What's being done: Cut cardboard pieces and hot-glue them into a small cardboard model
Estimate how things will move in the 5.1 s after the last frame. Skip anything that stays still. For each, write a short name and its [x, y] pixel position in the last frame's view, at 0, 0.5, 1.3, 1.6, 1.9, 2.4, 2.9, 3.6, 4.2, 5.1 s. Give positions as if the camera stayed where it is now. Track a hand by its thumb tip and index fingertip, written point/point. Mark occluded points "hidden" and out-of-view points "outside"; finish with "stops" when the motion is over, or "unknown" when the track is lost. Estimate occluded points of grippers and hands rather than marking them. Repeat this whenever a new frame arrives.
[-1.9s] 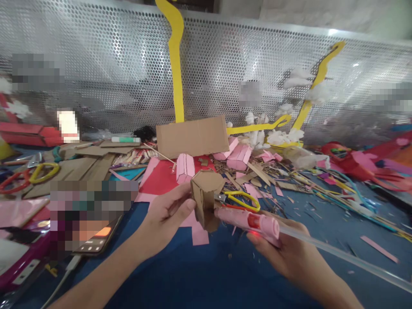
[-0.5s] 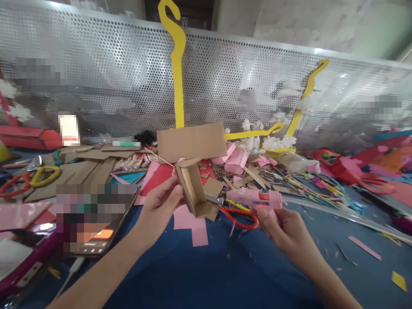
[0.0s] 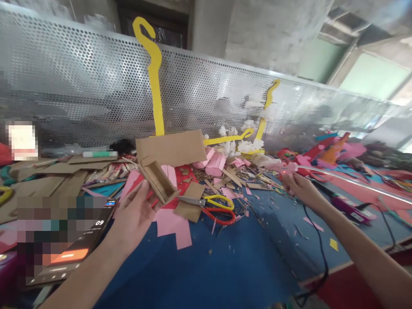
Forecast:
small hexagonal cardboard model: [158, 181] [161, 182] [163, 183] [163, 184] [163, 183] [164, 185] [172, 185] [173, 188] [184, 201] [180, 194]
pink hot glue gun: [268, 192] [293, 188] [289, 190] stops
left hand: [152, 180]/[153, 178] [155, 182]/[153, 184] [154, 181]/[155, 184] [155, 182]/[155, 184] [157, 183]/[155, 184] [158, 183]/[160, 182] [164, 189]/[161, 180] [172, 197]/[166, 183] [178, 207]/[184, 190] [175, 197]/[176, 185]

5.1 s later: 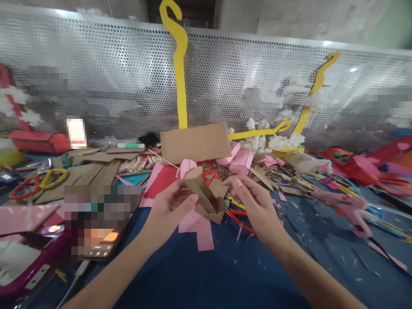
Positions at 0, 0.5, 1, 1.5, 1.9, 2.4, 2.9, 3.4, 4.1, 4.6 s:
small hexagonal cardboard model: [203, 192] [190, 183] [194, 187] [202, 195] [205, 199] [195, 191] [187, 183] [175, 179] [188, 186] [198, 194]
left hand: [199, 195]/[199, 181] [181, 180]/[186, 180] [186, 183]/[191, 183] [192, 192]/[193, 184] [197, 193]/[198, 187] [188, 189]/[193, 187] [181, 182]/[182, 179] [167, 174]/[170, 171] [182, 180]/[180, 179] [197, 189]/[196, 181]
right hand: [234, 180]/[225, 188] [228, 193]/[222, 190] [228, 192]/[222, 194] [218, 194]/[218, 208] [215, 198]/[218, 208] [217, 194]/[216, 208] [219, 193]/[221, 205] [249, 169]/[249, 176] [232, 184]/[234, 178] [236, 172]/[234, 178]

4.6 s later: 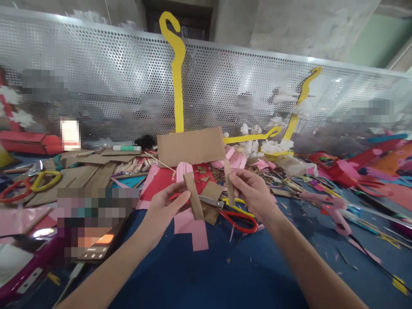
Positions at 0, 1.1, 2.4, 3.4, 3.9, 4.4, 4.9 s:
small hexagonal cardboard model: [194, 196] [200, 206] [196, 208] [193, 205] [194, 205] [200, 216] [200, 217]
narrow cardboard strip: [229, 183] [208, 208] [205, 213] [208, 201] [214, 223] [208, 218] [208, 219]
left hand: [193, 190]/[192, 183] [199, 201]/[197, 192] [199, 200]/[197, 193] [196, 195]/[193, 189] [196, 194]/[193, 189] [203, 205]/[204, 195] [203, 204]/[203, 195]
right hand: [230, 174]/[228, 180] [208, 200]/[211, 204] [205, 208]/[209, 210] [216, 198]/[208, 187] [207, 200]/[212, 201] [208, 196]/[212, 207] [207, 198]/[213, 207]

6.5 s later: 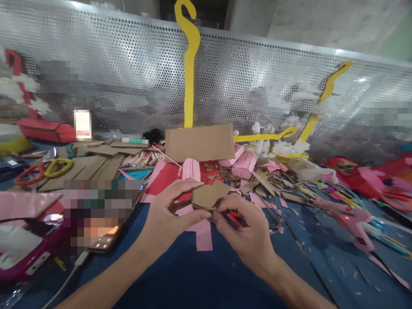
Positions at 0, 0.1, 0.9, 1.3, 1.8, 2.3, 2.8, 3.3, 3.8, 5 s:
small hexagonal cardboard model: [204, 199] [204, 199] [201, 199] [204, 202] [206, 207] [208, 207] [207, 216] [204, 225] stops
narrow cardboard strip: [206, 209] [206, 209] [213, 216] [214, 217] [216, 221] [216, 221] [218, 225] [213, 232] [211, 230] [212, 234]
left hand: [209, 213]/[203, 187] [208, 212]/[202, 188] [205, 202]/[199, 184] [205, 204]/[201, 183] [202, 203]/[208, 181] [199, 200]/[207, 179] [204, 201]/[210, 187] [207, 202]/[208, 194] [209, 209]/[209, 192] [208, 216]/[210, 192]
right hand: [216, 212]/[219, 219] [216, 212]/[219, 219] [210, 212]/[211, 217] [216, 207]/[220, 220] [219, 210]/[221, 224] [218, 209]/[223, 223] [216, 207]/[221, 221] [211, 211]/[216, 225] [211, 214]/[217, 227] [213, 218]/[219, 230]

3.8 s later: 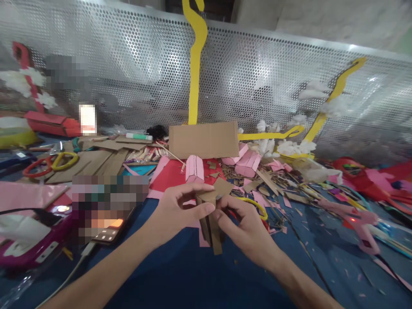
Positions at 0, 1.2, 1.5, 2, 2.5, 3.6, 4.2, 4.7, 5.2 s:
small hexagonal cardboard model: [207, 215] [209, 218] [209, 218] [208, 219] [203, 214] [194, 192] stops
narrow cardboard strip: [215, 227] [216, 230] [216, 231] [217, 233] [212, 220] [203, 194] stops
left hand: [214, 206]/[213, 189] [213, 212]/[215, 189] [214, 213]/[214, 190] [214, 210]/[214, 190] [204, 188]/[205, 182] [182, 169]/[185, 171] [183, 170]/[185, 174] [182, 170]/[185, 174] [183, 169]/[187, 168]
right hand: [215, 211]/[221, 224] [217, 215]/[223, 227] [217, 214]/[223, 226] [218, 216]/[224, 227] [214, 207]/[214, 213] [216, 201]/[222, 220] [218, 200]/[226, 220] [214, 203]/[219, 221] [212, 205]/[218, 221]

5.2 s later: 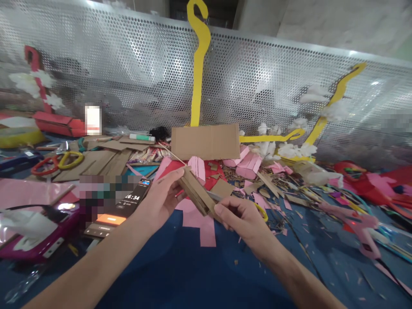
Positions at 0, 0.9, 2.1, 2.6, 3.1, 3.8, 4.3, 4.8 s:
small hexagonal cardboard model: [196, 193] [188, 183] [201, 197] [200, 199] [201, 200] [215, 203] [215, 195] [215, 196]
pink hot glue gun: [355, 219] [355, 219] [355, 218] [341, 212] [366, 213] [273, 194] [273, 205] [271, 206]
narrow cardboard strip: [203, 195] [194, 230] stops
left hand: [185, 170]/[189, 169] [177, 164]/[183, 166] [202, 184]/[202, 188] [201, 186]/[200, 189] [204, 187]/[201, 187] [213, 196]/[213, 182] [211, 203]/[208, 184] [211, 203]/[208, 184]
right hand: [214, 205]/[219, 221] [235, 191]/[236, 200] [350, 224]/[362, 240] [335, 219]/[345, 230] [350, 218]/[360, 237] [255, 205]/[246, 210] [254, 219]/[258, 238] [255, 220]/[254, 233]

